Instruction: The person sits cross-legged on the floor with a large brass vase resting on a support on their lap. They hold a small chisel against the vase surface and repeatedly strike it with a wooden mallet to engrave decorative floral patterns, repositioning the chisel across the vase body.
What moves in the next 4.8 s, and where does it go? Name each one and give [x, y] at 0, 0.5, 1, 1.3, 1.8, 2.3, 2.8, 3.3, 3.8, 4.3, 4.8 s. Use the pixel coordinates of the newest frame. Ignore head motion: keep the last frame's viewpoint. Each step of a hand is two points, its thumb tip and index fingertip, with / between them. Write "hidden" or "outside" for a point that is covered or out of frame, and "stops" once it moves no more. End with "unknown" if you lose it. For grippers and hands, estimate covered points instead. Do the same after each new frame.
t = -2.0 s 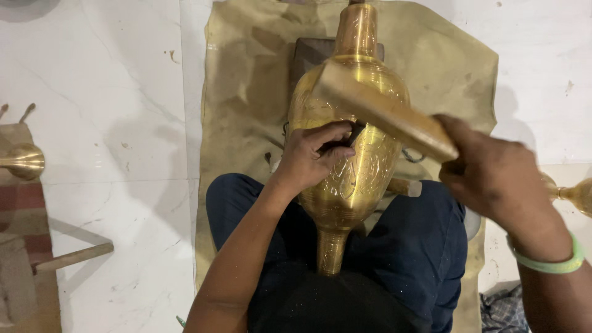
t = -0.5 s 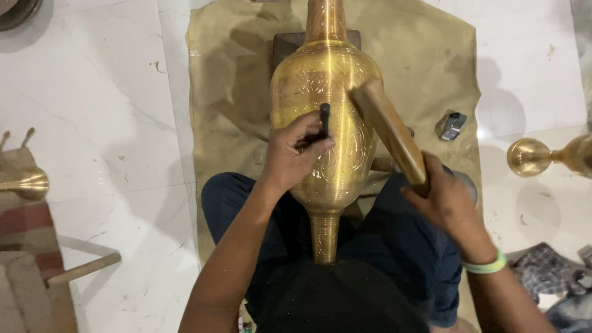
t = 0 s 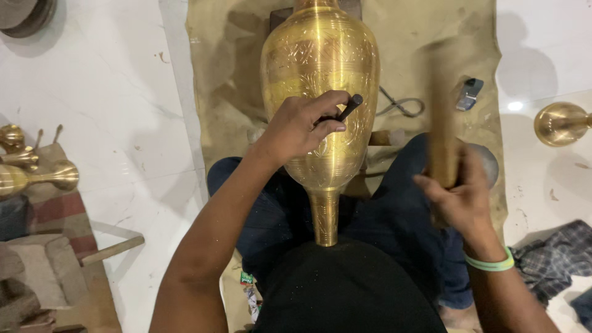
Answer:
small dark metal chisel: [346, 110] [342, 115] [343, 119] [344, 119] [348, 115] [348, 117] [353, 117] [356, 119] [357, 121] [358, 122] [356, 112]
wooden stick mallet: [443, 134] [446, 119] [440, 157] [458, 146] [447, 164] [413, 150] [453, 157] [424, 174] [481, 176] [445, 171] [497, 172]
left hand: [346, 126]/[348, 97] [339, 132]/[344, 102] [342, 135]/[346, 107] [341, 135]/[348, 107] [341, 132]/[354, 104] [340, 131]/[354, 105] [343, 130]/[362, 107] [346, 130]/[364, 114] [347, 133]/[366, 112] [346, 135]/[369, 115] [347, 126]/[361, 101]
right hand: [420, 177]/[444, 144] [437, 180]/[461, 134] [430, 199]/[453, 151] [430, 190]/[471, 140] [406, 192]/[431, 161] [408, 205]/[427, 169] [425, 200]/[459, 165] [410, 228]/[435, 194] [415, 214]/[444, 193] [412, 212]/[450, 180] [455, 179]/[490, 143]

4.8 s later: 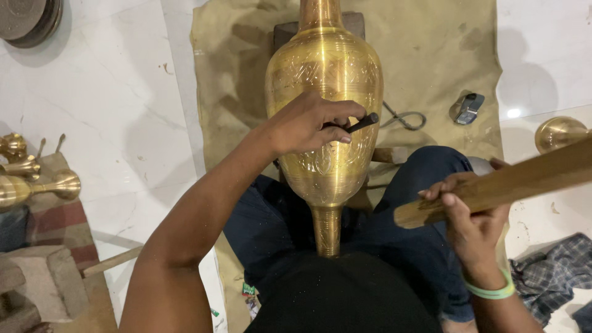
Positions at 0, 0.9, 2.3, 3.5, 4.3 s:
wooden stick mallet: [500, 187] [425, 162] [461, 183] [431, 196] [517, 193]
left hand: [349, 139]/[364, 114] [351, 137]/[367, 113] [355, 142]/[375, 121] [357, 140]/[376, 119] [356, 134]/[375, 115]
right hand: [457, 193]/[491, 158] [424, 222]/[441, 185] [425, 221]/[468, 189] [413, 240]/[440, 202] [436, 215]/[442, 204]

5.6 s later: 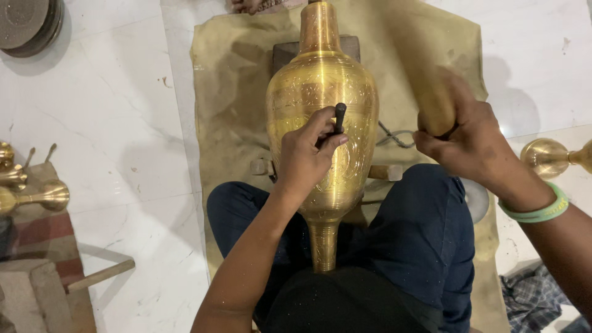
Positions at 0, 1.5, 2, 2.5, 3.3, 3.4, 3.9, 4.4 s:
small dark metal chisel: [339, 120] [346, 123] [350, 118] [351, 118] [353, 121] [355, 116] [355, 116] [353, 123]
wooden stick mallet: [416, 69] [385, 102] [414, 52] [386, 94] [390, 95] [428, 53] [422, 95] [420, 115]
left hand: [347, 137]/[337, 109] [354, 134]/[345, 107] [355, 135]/[347, 107] [356, 133]/[350, 107] stops
right hand: [414, 132]/[427, 57] [446, 136]/[420, 86] [428, 132]/[435, 65] [437, 132]/[417, 82] [443, 136]/[425, 87] [430, 130]/[440, 65] [472, 151]/[460, 99] [479, 157]/[460, 108]

